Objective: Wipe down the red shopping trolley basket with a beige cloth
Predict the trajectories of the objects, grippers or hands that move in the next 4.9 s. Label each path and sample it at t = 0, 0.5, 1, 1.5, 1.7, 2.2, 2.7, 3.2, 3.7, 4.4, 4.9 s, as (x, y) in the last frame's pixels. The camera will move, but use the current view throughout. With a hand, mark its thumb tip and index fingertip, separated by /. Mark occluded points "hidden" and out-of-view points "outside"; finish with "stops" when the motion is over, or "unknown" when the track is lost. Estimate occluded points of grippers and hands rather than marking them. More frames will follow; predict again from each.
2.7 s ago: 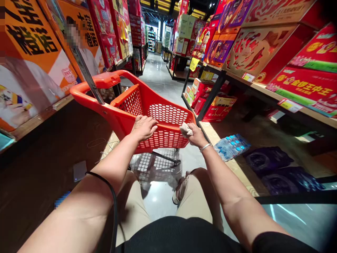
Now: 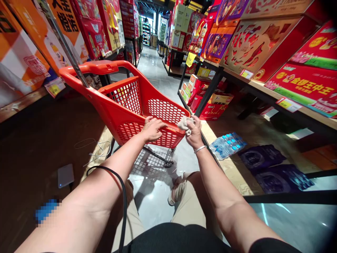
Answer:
red shopping trolley: (140, 111) (141, 113) (140, 113) (139, 114) (141, 116) (147, 118) (154, 116) (148, 117) (145, 116) (143, 116) (140, 115)
beige cloth: (185, 124) (183, 136) (189, 133) (189, 124) (188, 129) (189, 138) (172, 140) (180, 135) (160, 154) (161, 153) (169, 142)
left hand: (160, 133)/(168, 128) (164, 133)/(166, 129) (162, 135)/(165, 130) (165, 137)/(164, 135) (167, 135)/(162, 136) (172, 139)/(166, 139) (165, 141)/(162, 143) (159, 141)/(157, 144) (150, 137)/(149, 146) (157, 148)/(146, 148) (150, 149)/(153, 146)
right hand: (182, 128)/(184, 119) (179, 140)/(181, 135) (184, 139)/(187, 133) (187, 131)/(184, 129) (183, 136)/(181, 135) (186, 143)/(183, 142) (169, 145)/(169, 142) (176, 140)/(175, 134) (157, 166)/(150, 160) (161, 162)/(157, 156) (166, 147)/(169, 141)

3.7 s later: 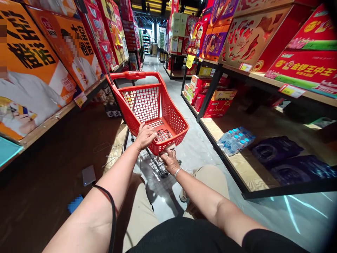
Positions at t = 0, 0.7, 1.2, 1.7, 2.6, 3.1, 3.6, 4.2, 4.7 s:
red shopping trolley: (151, 116) (150, 116) (147, 115) (147, 114) (144, 114) (144, 115) (143, 114) (143, 115) (141, 117)
beige cloth: (168, 150) (168, 149) (175, 138) (176, 136) (152, 139) (166, 133) (171, 134) (176, 137) (163, 118)
left hand: (157, 133)/(157, 141) (164, 143)/(155, 143) (158, 144)/(160, 142) (158, 143)/(158, 140) (150, 146)/(149, 124) (154, 145)/(157, 140) (157, 148)/(160, 137) (153, 150)/(157, 139) (149, 151)/(153, 143)
right hand: (166, 161)/(159, 156) (169, 157)/(165, 152) (173, 142)/(175, 137) (173, 140)/(175, 136) (155, 144)/(151, 140) (169, 140)/(163, 137) (168, 139)/(169, 134) (174, 143)/(172, 137) (164, 123)/(161, 119)

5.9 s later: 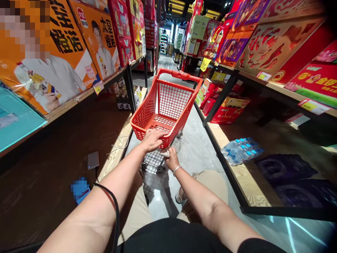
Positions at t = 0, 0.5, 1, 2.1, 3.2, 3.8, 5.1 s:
beige cloth: (166, 153) (172, 130) (164, 132) (168, 122) (165, 146) (170, 120) (172, 139)
left hand: (160, 141)/(168, 135) (162, 142)/(162, 141) (159, 144)/(155, 143) (160, 143)/(153, 144) (152, 139)/(143, 144) (157, 143)/(156, 132) (150, 141)/(151, 132)
right hand: (167, 155)/(166, 150) (176, 135)/(168, 128) (165, 137)/(161, 135) (171, 125)/(168, 126) (170, 149)/(164, 143) (172, 125)/(165, 122) (170, 145)/(166, 142)

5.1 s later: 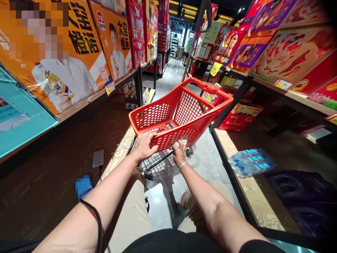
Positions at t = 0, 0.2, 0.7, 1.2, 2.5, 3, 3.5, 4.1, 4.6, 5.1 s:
red shopping trolley: (175, 119) (175, 119) (175, 118) (176, 119) (176, 120) (175, 118) (175, 118) (179, 124) (181, 126) (183, 127)
beige cloth: (179, 144) (178, 146) (179, 144) (169, 128) (175, 151) (186, 133) (190, 129) (196, 130) (187, 145) (203, 140)
left hand: (157, 146)/(158, 137) (157, 146)/(158, 137) (156, 146)/(158, 136) (156, 145)/(158, 137) (156, 137)/(155, 137) (169, 141)/(169, 128) (166, 140)/(164, 128) (164, 133)/(164, 125) (172, 138)/(174, 129) (172, 139)/(174, 131)
right hand: (176, 151)/(172, 148) (178, 151)/(173, 147) (176, 148)/(171, 146) (170, 139)/(162, 130) (178, 151)/(173, 149) (183, 139)/(180, 134) (186, 135)/(183, 131) (187, 138)/(183, 134) (183, 153)/(179, 153) (198, 144)/(194, 142)

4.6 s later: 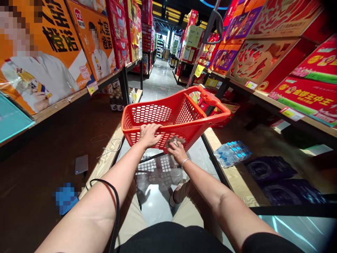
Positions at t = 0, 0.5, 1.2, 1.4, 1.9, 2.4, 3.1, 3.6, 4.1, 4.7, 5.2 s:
beige cloth: (175, 142) (189, 135) (191, 139) (202, 128) (192, 125) (191, 127) (190, 130) (190, 146) (193, 145) (180, 144) (201, 123)
left hand: (161, 135)/(162, 127) (160, 136)/(162, 128) (167, 139)/(171, 128) (167, 140)/(171, 128) (163, 140)/(169, 129) (163, 138)/(166, 130) (164, 138)/(166, 131) (161, 135)/(163, 129) (167, 136)/(170, 124) (164, 138)/(169, 126) (163, 138)/(168, 128)
right hand: (172, 149)/(168, 150) (185, 140)/(181, 138) (187, 143)/(183, 142) (196, 134)/(192, 129) (189, 127)/(187, 125) (187, 129)/(183, 128) (190, 135)/(185, 132) (189, 150)/(183, 148) (193, 151)/(189, 143) (180, 149)/(173, 144) (192, 131)/(190, 126)

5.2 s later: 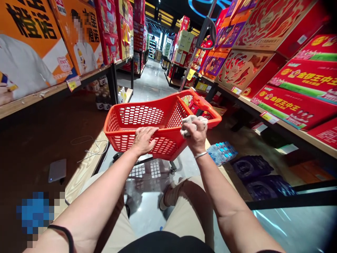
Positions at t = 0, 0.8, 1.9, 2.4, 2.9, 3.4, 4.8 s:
red shopping trolley: (159, 127) (159, 126) (153, 123) (148, 124) stops
beige cloth: (192, 125) (212, 121) (191, 122) (162, 140) (175, 135) (195, 127) (179, 107)
left hand: (154, 140)/(159, 130) (153, 133)/(153, 125) (162, 126)/(167, 117) (152, 128)/(164, 118) (152, 128)/(163, 118) (153, 130)/(157, 119) (157, 133)/(157, 125)
right hand: (183, 132)/(181, 128) (210, 124)/(205, 119) (184, 132)/(178, 126) (161, 149)/(156, 147) unknown

